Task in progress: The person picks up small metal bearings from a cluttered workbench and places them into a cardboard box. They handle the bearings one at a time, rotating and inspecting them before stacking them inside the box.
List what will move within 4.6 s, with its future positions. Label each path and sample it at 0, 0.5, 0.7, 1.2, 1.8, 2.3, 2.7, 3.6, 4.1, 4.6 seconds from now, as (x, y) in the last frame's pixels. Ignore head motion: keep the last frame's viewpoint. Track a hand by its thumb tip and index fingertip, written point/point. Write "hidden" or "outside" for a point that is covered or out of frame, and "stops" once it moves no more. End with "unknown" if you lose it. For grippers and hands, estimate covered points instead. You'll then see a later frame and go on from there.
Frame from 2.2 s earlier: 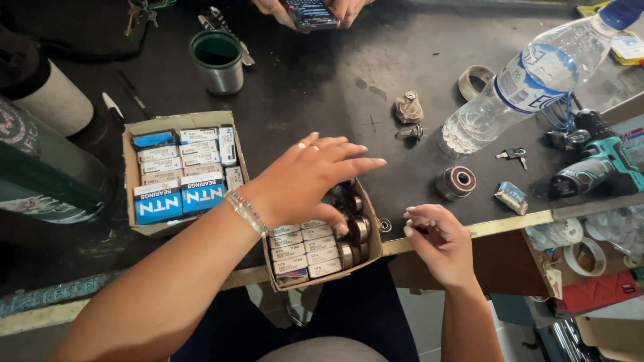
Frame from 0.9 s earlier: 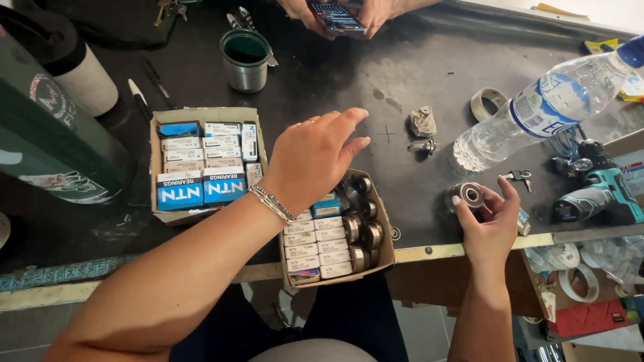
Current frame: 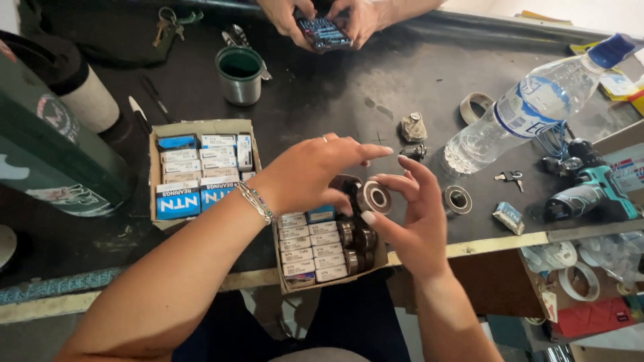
steel bearing with brown seal: (375, 197) (375, 181) (356, 186) (334, 194) (357, 199) (351, 198) (347, 197) (348, 198) (331, 203) (331, 203)
large wide steel bearing: (456, 199) (456, 199) (456, 199) (456, 199) (456, 199) (456, 199) (456, 199) (456, 199) (449, 202) (365, 223)
left hand: (358, 218)/(383, 150) (377, 203)/(393, 138) (364, 198)/(394, 136) (328, 224)/(352, 180) (353, 223)/(373, 179) (352, 216)/(368, 198) (338, 204)/(351, 177) (348, 213)/(366, 156) (358, 164)/(363, 134) (364, 166)/(363, 135)
right hand: (363, 218)/(407, 158) (368, 199)/(408, 155) (365, 205)/(403, 158) (407, 217)/(425, 191) (400, 223)/(415, 202) (397, 226)/(406, 209) (395, 227)/(402, 212) (429, 215)/(455, 193) (432, 207)/(463, 181) (355, 247)/(371, 191)

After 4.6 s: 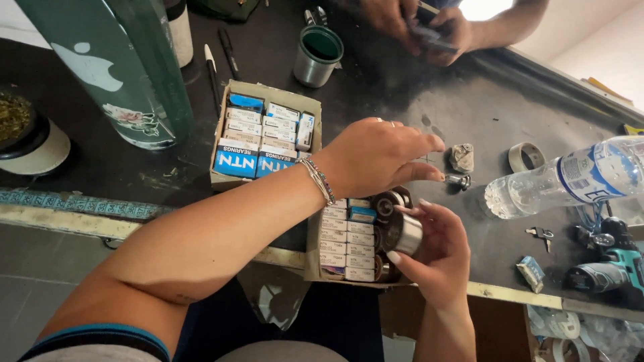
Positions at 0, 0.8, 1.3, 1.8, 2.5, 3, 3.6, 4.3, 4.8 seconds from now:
steel bearing with brown seal: (385, 205) (393, 196) (390, 201) (390, 201) (394, 205) (401, 202) (394, 208) (393, 203) (392, 203)
large wide steel bearing: (402, 235) (401, 233) (414, 234) (409, 244) (425, 250) (450, 244) stops
left hand: (438, 179)/(439, 149) (392, 225)/(421, 184) (432, 166)/(424, 149) (429, 202)/(432, 172) (389, 253)/(437, 205) (418, 229)/(424, 193) (425, 207)/(425, 171) (428, 194)/(422, 156) (376, 225)/(430, 200)
right hand: (394, 256)/(425, 206) (398, 257)/(428, 203) (400, 255)/(451, 215) (402, 264)/(429, 221) (420, 275)/(473, 240) (440, 259)/(483, 237) (413, 264)/(404, 258) (402, 235)/(399, 220) (419, 275)/(420, 251)

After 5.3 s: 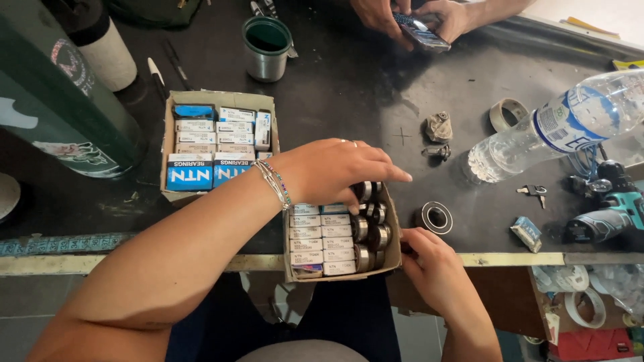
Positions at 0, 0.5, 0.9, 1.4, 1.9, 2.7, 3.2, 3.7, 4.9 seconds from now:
steel bearing with brown seal: (362, 190) (364, 190) (363, 189) (360, 184) (365, 186) (362, 185) (366, 191) (358, 187) (348, 164)
left hand: (352, 207)/(406, 178) (372, 214)/(405, 177) (363, 213)/(404, 172) (370, 212)/(400, 157) (389, 215)/(407, 159) (364, 210)/(365, 159) (355, 209)/(369, 173) (354, 209)/(359, 174) (353, 186)/(346, 112)
right hand: (399, 255)/(394, 244) (393, 248)/(398, 232) (415, 251)/(421, 238) (407, 260)/(411, 245) (391, 258)/(397, 238) (390, 256)/(395, 240) (395, 264)/(401, 245) (394, 268)/(402, 248) (372, 193)/(375, 190)

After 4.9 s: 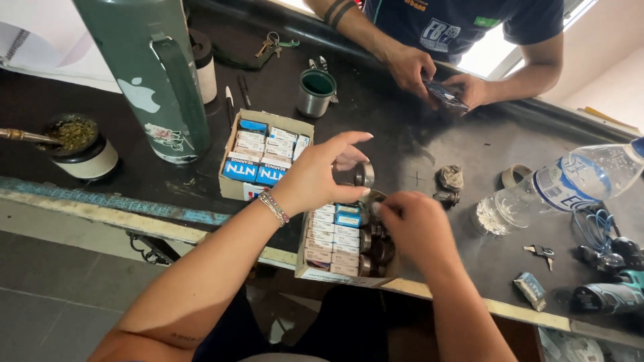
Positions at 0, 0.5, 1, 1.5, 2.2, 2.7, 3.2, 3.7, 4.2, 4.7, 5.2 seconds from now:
steel bearing with brown seal: (363, 175) (375, 205) (376, 210) (377, 214) (373, 210) stops
large wide steel bearing: (435, 250) (435, 250) (435, 250) (435, 250) (436, 252) (437, 254) (396, 216) (379, 210) (379, 206) (379, 206) (434, 208)
plastic-wrapped bearing: (376, 207) (426, 202) (423, 237) (423, 257) (381, 206) (384, 212) (347, 169) (344, 190) (362, 210) (365, 226) (395, 267)
left hand: (365, 194)/(368, 136) (381, 220)/(388, 195) (381, 221)/(398, 195) (366, 212)/(409, 204) (369, 216)/(406, 180) (371, 215)/(400, 195) (345, 180)/(351, 144) (339, 200)/(344, 172) (351, 213)/(365, 198) (358, 232)/(367, 219) (382, 266)/(377, 263)
right hand: (380, 210)/(384, 209) (440, 204)/(439, 208) (441, 237)/(436, 243) (441, 256)/(435, 264) (397, 203)/(408, 196) (422, 264)/(451, 226) (384, 242)/(409, 184) (371, 233)/(371, 190) (397, 231)/(414, 195) (371, 231)/(384, 180) (417, 228)/(461, 201)

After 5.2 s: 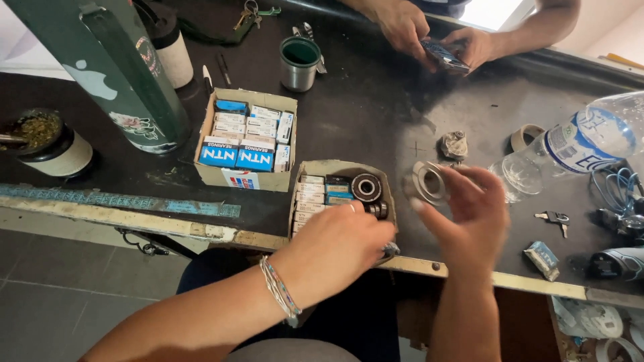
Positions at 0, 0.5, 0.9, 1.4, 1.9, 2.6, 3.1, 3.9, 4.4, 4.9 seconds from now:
large wide steel bearing: (427, 183) (460, 248) (447, 269) (441, 262) (423, 258) (420, 247) (417, 246) stops
left hand: (374, 249)/(369, 246) (374, 274)/(359, 266) (301, 258)/(296, 226) (297, 261)/(298, 219) (297, 263)/(297, 222) (288, 261)/(294, 222) (295, 262)/(300, 221) (297, 263)/(300, 222) (298, 264)/(301, 220) (291, 267)/(294, 227)
right hand: (412, 205)/(458, 172) (451, 273)/(503, 244) (463, 284)/(461, 262) (456, 272)/(448, 252) (414, 278)/(459, 251) (405, 260)/(442, 235) (404, 260)/(444, 238) (395, 261)/(437, 237) (528, 325)/(457, 255) (411, 295)/(402, 287)

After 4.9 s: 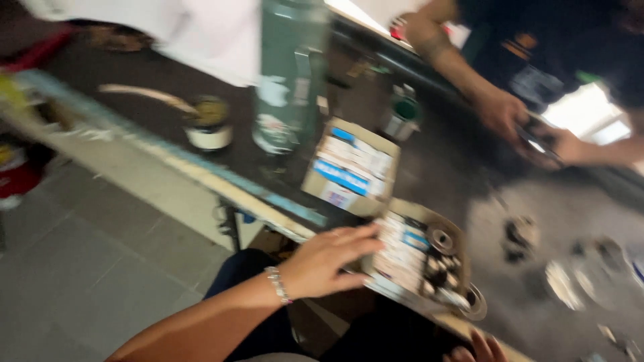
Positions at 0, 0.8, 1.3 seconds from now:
left hand: (368, 278)/(381, 245) (281, 269)/(293, 251) (309, 292)/(329, 278)
right hand: (445, 355)/(438, 343) (473, 361)/(486, 344) outside

